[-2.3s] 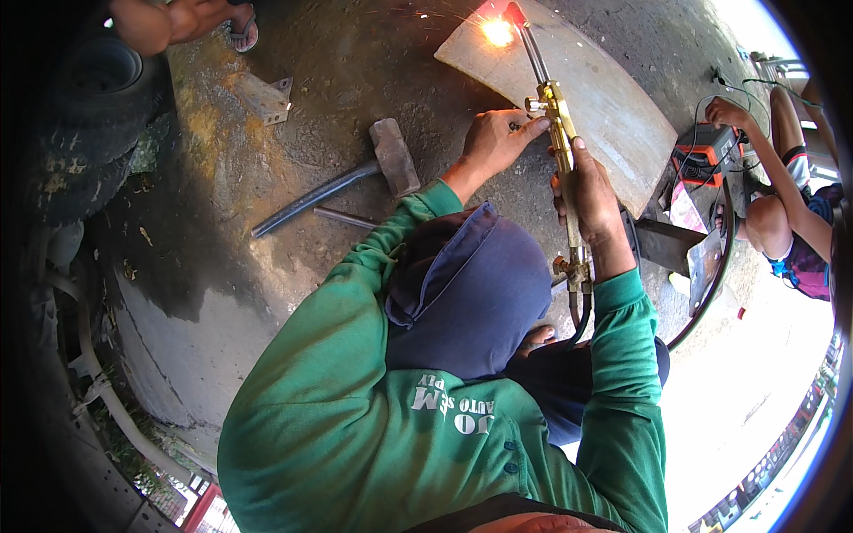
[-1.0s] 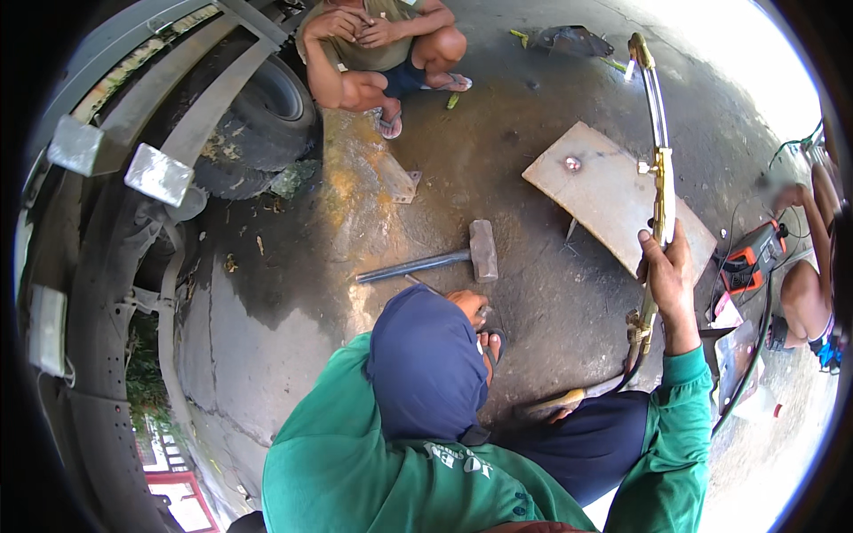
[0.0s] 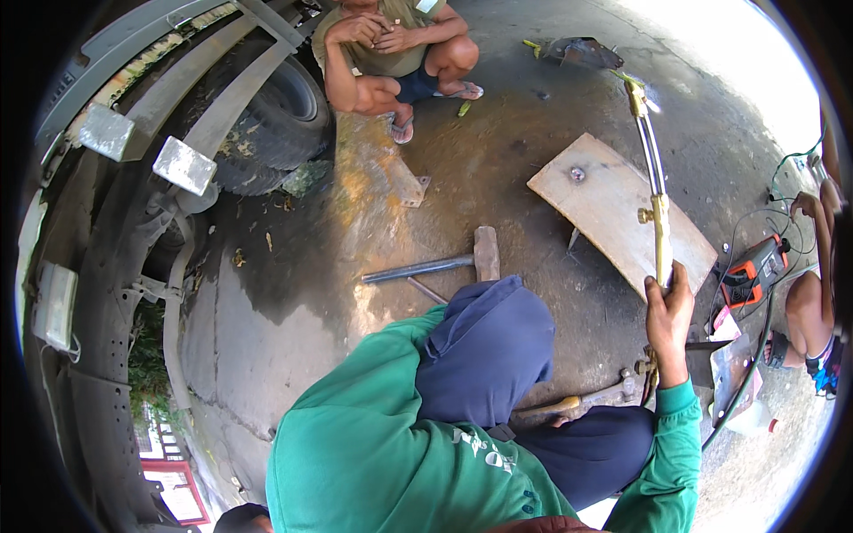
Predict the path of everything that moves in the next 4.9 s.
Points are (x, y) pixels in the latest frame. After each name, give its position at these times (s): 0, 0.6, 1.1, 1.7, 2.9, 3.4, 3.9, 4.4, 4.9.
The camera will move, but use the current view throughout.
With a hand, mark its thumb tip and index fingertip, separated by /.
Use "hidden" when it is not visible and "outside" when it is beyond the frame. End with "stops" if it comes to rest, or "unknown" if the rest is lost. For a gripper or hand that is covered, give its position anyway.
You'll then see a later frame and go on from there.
brass cutting torch: (662, 237) (675, 251) (669, 237) (667, 241) (653, 206) (678, 222) (664, 215) stops
rusty metal angle bracket with holes: (408, 184) (408, 184) (408, 184) (452, 165) (561, 166) stops
left hand: (504, 351)/(507, 345) (428, 221)/(423, 221) (388, 169)/(389, 156) (427, 143)/(431, 136) (583, 147)/(554, 117) (580, 155)/(565, 118) (578, 162)/(564, 123) (581, 165)/(567, 128) (584, 158)/(567, 123)
right hand: (651, 280)/(665, 264) (657, 299)/(670, 282) (653, 279)/(660, 267) (646, 281)/(654, 271) (627, 232)/(638, 242) (651, 248)/(657, 254) (642, 243)/(648, 245) stops

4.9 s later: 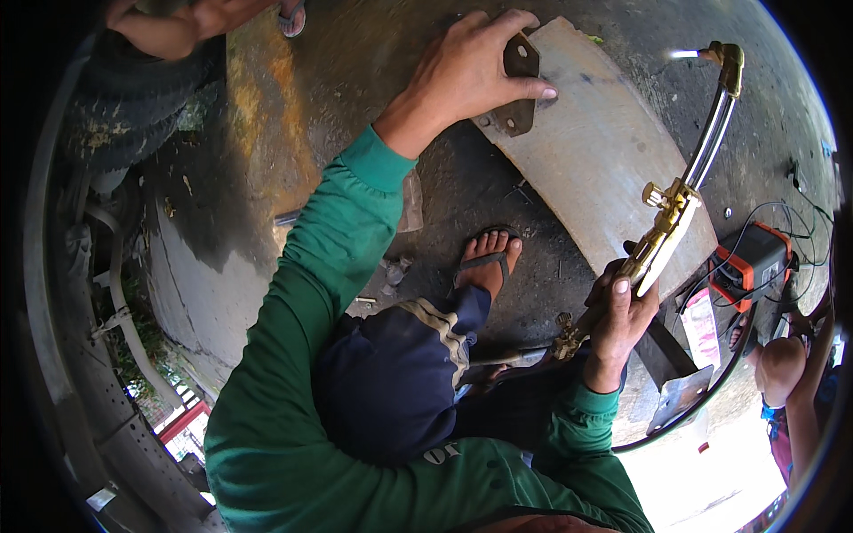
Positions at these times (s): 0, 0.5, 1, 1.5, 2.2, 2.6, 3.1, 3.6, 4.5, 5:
brass cutting torch: (673, 220) (672, 220) (671, 220) (664, 219) (639, 206) (644, 204) (648, 205) (643, 203) (651, 211) (647, 220)
rusty metal angle bracket with holes: (518, 80) (518, 79) (516, 79) (509, 78) (484, 81) (485, 80) (486, 80) (486, 80) (497, 73) (510, 72)
left hand: (552, 86)/(526, 14) (549, 83)/(522, 13) (551, 82)/(522, 20) (541, 87)/(521, 16) (516, 117)/(463, 28) (518, 114)/(466, 29) (520, 110)/(471, 31) (520, 111)/(469, 29) (523, 101)/(478, 23) (546, 79)/(495, 15)

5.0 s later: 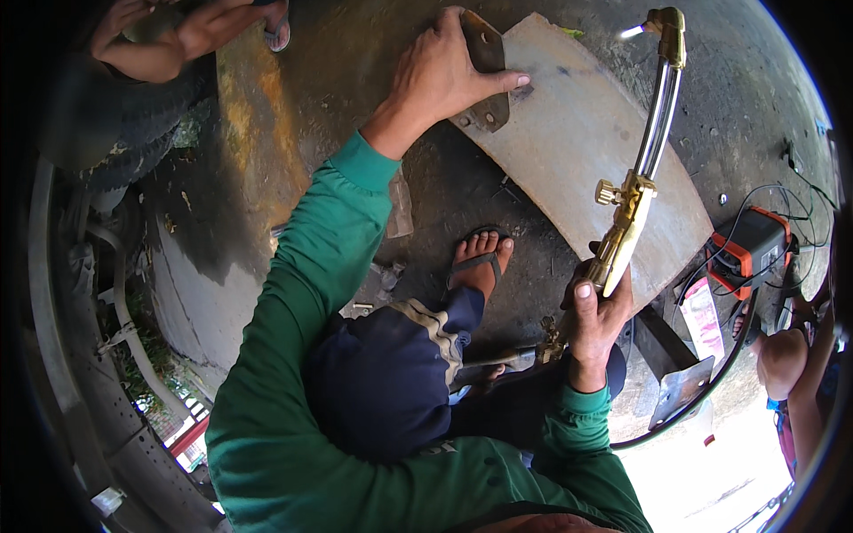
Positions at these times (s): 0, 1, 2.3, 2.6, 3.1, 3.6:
brass cutting torch: (632, 211) (633, 207) (606, 203) (609, 203) (610, 204) (617, 204)
rusty metal angle bracket with holes: (485, 72) (483, 75) (469, 81) (469, 80) (468, 80) (449, 72)
left hand: (519, 77)/(464, 16) (510, 92)/(462, 18) (492, 107)/(439, 35) (493, 106)/(442, 38) (491, 107)/(443, 38) (472, 99)/(419, 31)
right hand: (578, 280)/(593, 248) (577, 276)/(595, 244) (556, 275)/(583, 241) (559, 275)/(585, 242) (560, 274)/(584, 241) (568, 275)/(591, 240)

